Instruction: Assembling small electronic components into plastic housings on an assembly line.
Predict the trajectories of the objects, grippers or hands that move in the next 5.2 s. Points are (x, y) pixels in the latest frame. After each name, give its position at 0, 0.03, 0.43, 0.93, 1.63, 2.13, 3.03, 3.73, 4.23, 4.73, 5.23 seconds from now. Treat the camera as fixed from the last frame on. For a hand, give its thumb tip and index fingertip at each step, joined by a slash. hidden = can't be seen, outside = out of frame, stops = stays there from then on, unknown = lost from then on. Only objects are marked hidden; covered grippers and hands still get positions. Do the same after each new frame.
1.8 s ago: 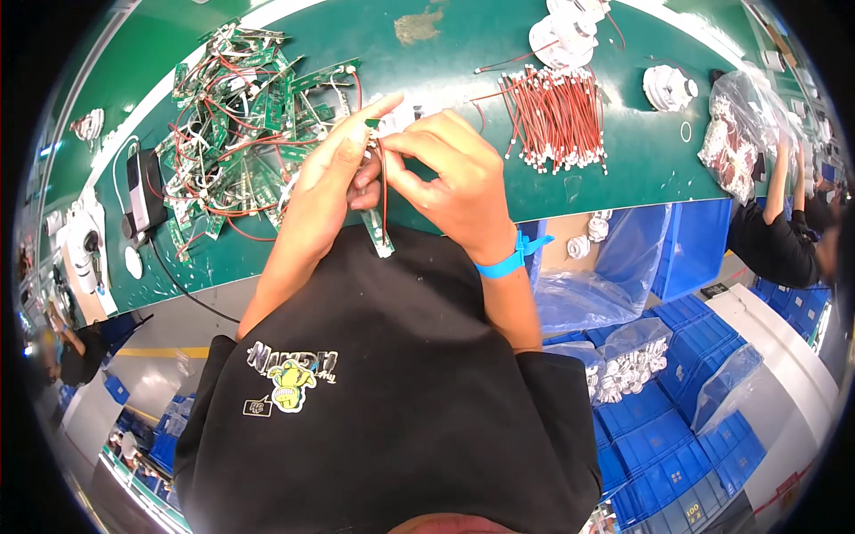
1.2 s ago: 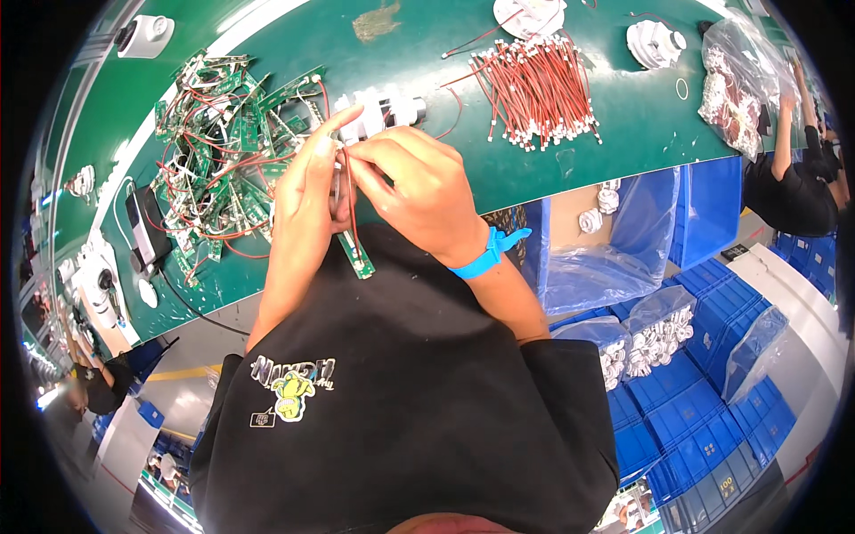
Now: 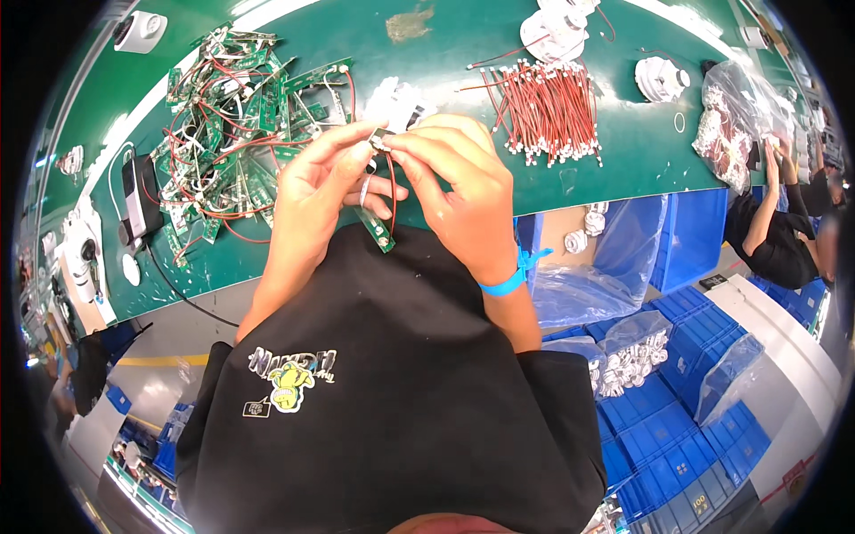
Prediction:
white round plastic housing: (394, 104) (394, 104) (394, 104) (394, 104) (394, 104) (405, 22) outside stops
green circuit boards joined by wires: (370, 187) (370, 187) (375, 187) (392, 185) (473, 170) (456, 111) outside stops
white round plastic housing: hidden hidden hidden hidden hidden hidden outside (420, 80) (421, 135) stops
red wire with white connectors: hidden hidden hidden hidden hidden hidden (515, 72) (490, 165) (546, 166) (470, 161) (466, 162)
left hand: (362, 149)/(376, 125) (363, 149)/(378, 126) (371, 152)/(386, 129) (375, 152)/(390, 128) (415, 178)/(454, 95) (385, 64)/outside outside (455, 115)/(406, 42) (439, 163)/(415, 77) (434, 163)/(396, 76) (436, 163)/(382, 70)
right hand: (400, 157)/(397, 141) (400, 157)/(397, 142) (403, 154)/(407, 146) (408, 156)/(415, 144) (467, 146)/(470, 139) (464, 110)/(466, 85) (443, 101)/(453, 83) (448, 156)/(456, 149) (507, 157)/(516, 154) (434, 157)/(432, 153) (433, 162)/(431, 160)

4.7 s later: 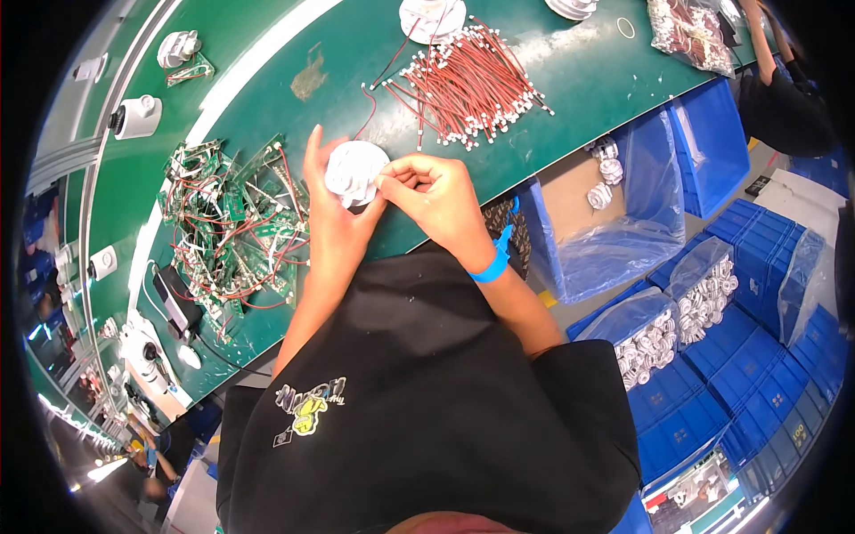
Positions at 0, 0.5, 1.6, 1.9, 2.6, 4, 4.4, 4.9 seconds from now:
white round plastic housing: (357, 172) (356, 173) (380, 159) stops
green circuit boards joined by wires: hidden hidden (294, 216) (283, 214) (272, 219) (336, 241) (358, 211) (361, 218)
red wire with white connectors: (398, 178) (391, 182) (418, 184) (418, 184) (418, 184) (418, 184) hidden hidden
left hand: (388, 187)/(317, 130) (390, 186)/(301, 132) (318, 241)/(312, 206) (302, 245)/(289, 210) (272, 226)/(245, 176) (319, 197)/(349, 196) (334, 201)/(352, 160) (341, 210)/(351, 164)
right hand: (382, 183)/(381, 179) (382, 188)/(380, 186) (418, 113)/(428, 83) (420, 77)/(418, 63) (401, 107)/(396, 81) (375, 196)/(347, 191) (369, 182)/(356, 179) (374, 186)/(361, 182)

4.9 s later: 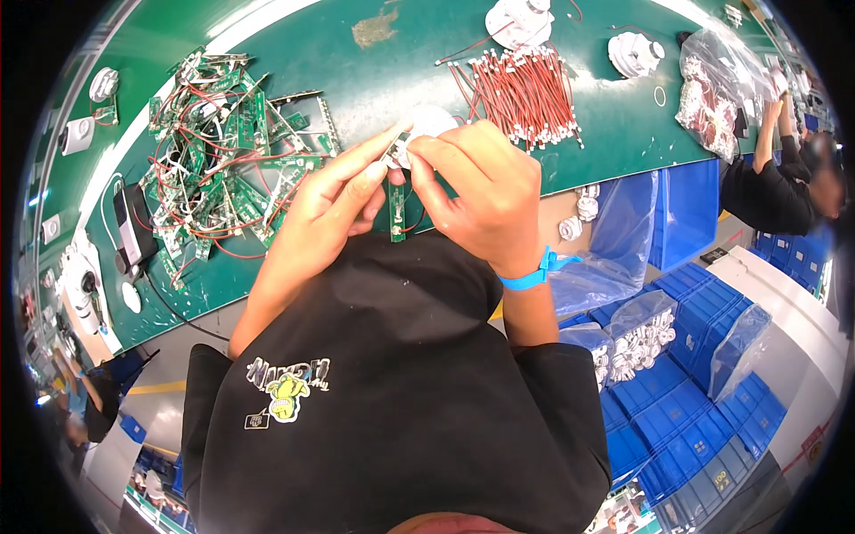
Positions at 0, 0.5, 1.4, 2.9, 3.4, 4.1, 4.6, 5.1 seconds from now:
white round plastic housing: (430, 127) (430, 127) (430, 127) (430, 127) (430, 127) (430, 127) (386, 10) outside
green circuit boards joined by wires: (397, 184) (388, 178) (378, 180) (392, 185) (390, 188) (379, 136) (365, 6) hidden
white round plastic housing: (518, 24) (518, 24) (518, 24) (518, 24) (518, 24) (518, 24) (518, 24) (499, 22)
red wire with white connectors: hidden hidden (486, 164) (440, 149) (437, 149) hidden hidden hidden
left hand: (379, 169)/(399, 127) (367, 179)/(373, 128) (363, 139)/(388, 123) (394, 169)/(401, 135) (391, 168)/(398, 130) (416, 185)/(383, 90) (388, 24)/outside (335, 20)/outside
right hand: (425, 157)/(422, 147) (441, 152)/(451, 128) (504, 162)/(519, 147) (420, 170)/(425, 155) (419, 170)/(424, 154) (467, 156)/(472, 136) (497, 126)/(506, 114) (498, 14)/outside

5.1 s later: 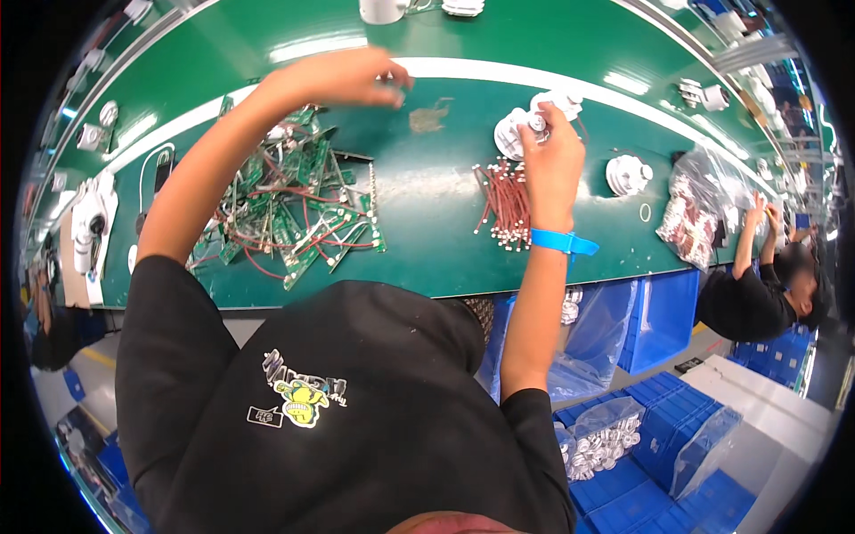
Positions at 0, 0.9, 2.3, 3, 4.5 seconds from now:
white round plastic housing: (520, 133) (467, 227) stops
green circuit boards joined by wires: (341, 234) (333, 227) (351, 243) (340, 257) (296, 235)
left hand: (394, 99)/(405, 76) (316, 251)/(314, 194) (334, 230)/(347, 219) (330, 228)/(338, 241) (287, 247)/(292, 211)
right hand: (520, 126)/(540, 105) (363, 246)/(367, 235) (392, 224)/(386, 235) (372, 263)/(379, 254) (431, 293)/(420, 262)

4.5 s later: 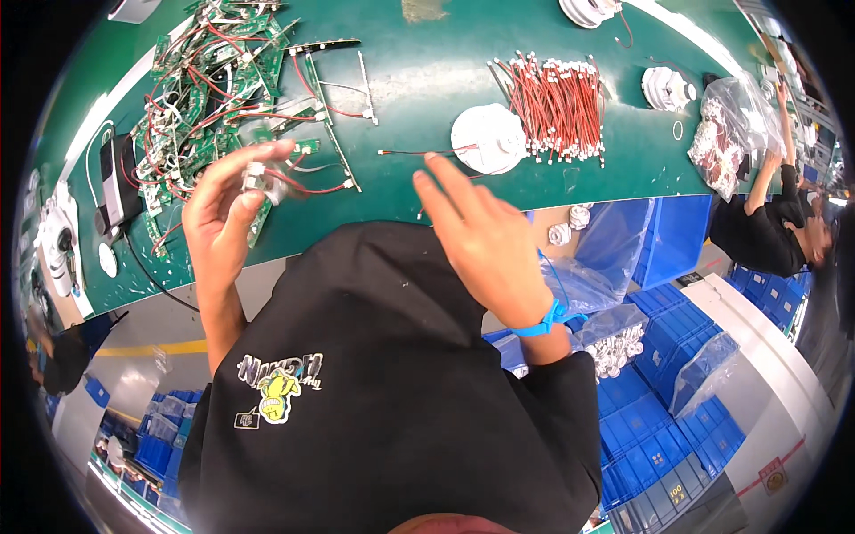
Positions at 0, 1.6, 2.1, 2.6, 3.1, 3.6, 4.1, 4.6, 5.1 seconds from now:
green circuit boards joined by wires: (271, 174) (399, 208) (400, 214) (387, 209) (362, 169) (394, 189) (404, 197) (413, 200) (421, 199)
left hand: (261, 196)/(261, 146) (406, 185)/(414, 141) (411, 189)/(422, 149) (395, 176)/(405, 140) (373, 126)/(393, 111) (387, 142)/(413, 128) (396, 145)/(421, 139) (405, 152)/(421, 140) (402, 155)/(416, 139)
right hand: (450, 220)/(435, 184) (441, 196)/(440, 155) (441, 190)/(446, 161) (444, 175)/(439, 152) (400, 176)/(392, 155) (421, 183)/(430, 161) (431, 177)/(438, 164) stops

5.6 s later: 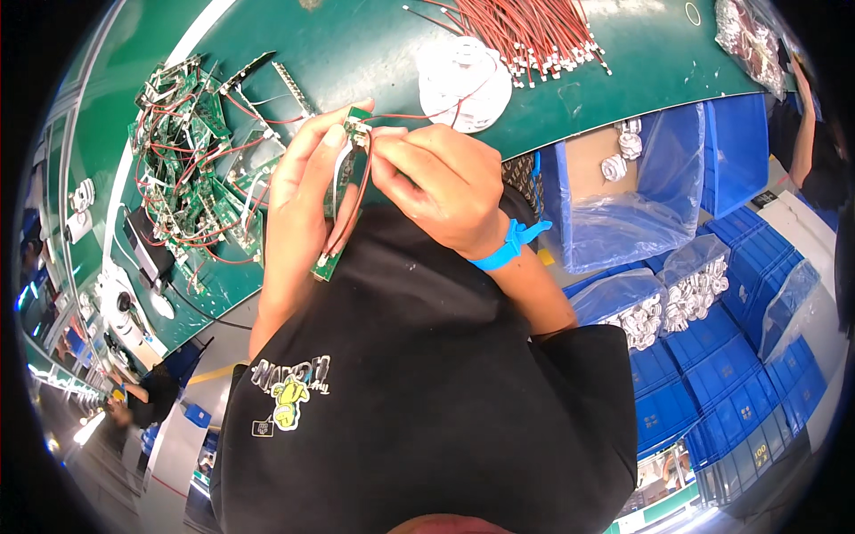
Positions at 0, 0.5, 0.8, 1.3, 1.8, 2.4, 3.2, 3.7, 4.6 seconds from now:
white round plastic housing: (464, 83) (464, 83) (464, 83) (464, 83) (464, 83) (233, 10) hidden hidden hidden
green circuit boards joined by wires: (342, 191) (356, 178) (365, 181) (368, 177) (361, 143) (200, 53) hidden hidden hidden
white round plastic housing: hidden hidden hidden hidden (146, 14) (146, 14) (139, 66) (340, 132) (377, 104)
red wire with white connectors: hidden hidden hidden hidden hidden hidden (390, 51) (467, 105) (458, 119)
left hand: (332, 128)/(367, 109) (348, 132)/(370, 107) (354, 145)/(365, 109) (350, 155)/(359, 112) (353, 140)/(366, 108) (280, 18)/outside (124, 82)/(138, 45) (342, 139)/(315, 80) (405, 137)/(364, 56)
right hand: (382, 149)/(383, 139) (394, 148)/(394, 136) (396, 158)/(392, 142) (389, 148)/(393, 136) (428, 148)/(454, 96) (416, 92)/(424, 31) (398, 61)/(400, 46) (449, 110)/(439, 92) (431, 115)/(433, 104)

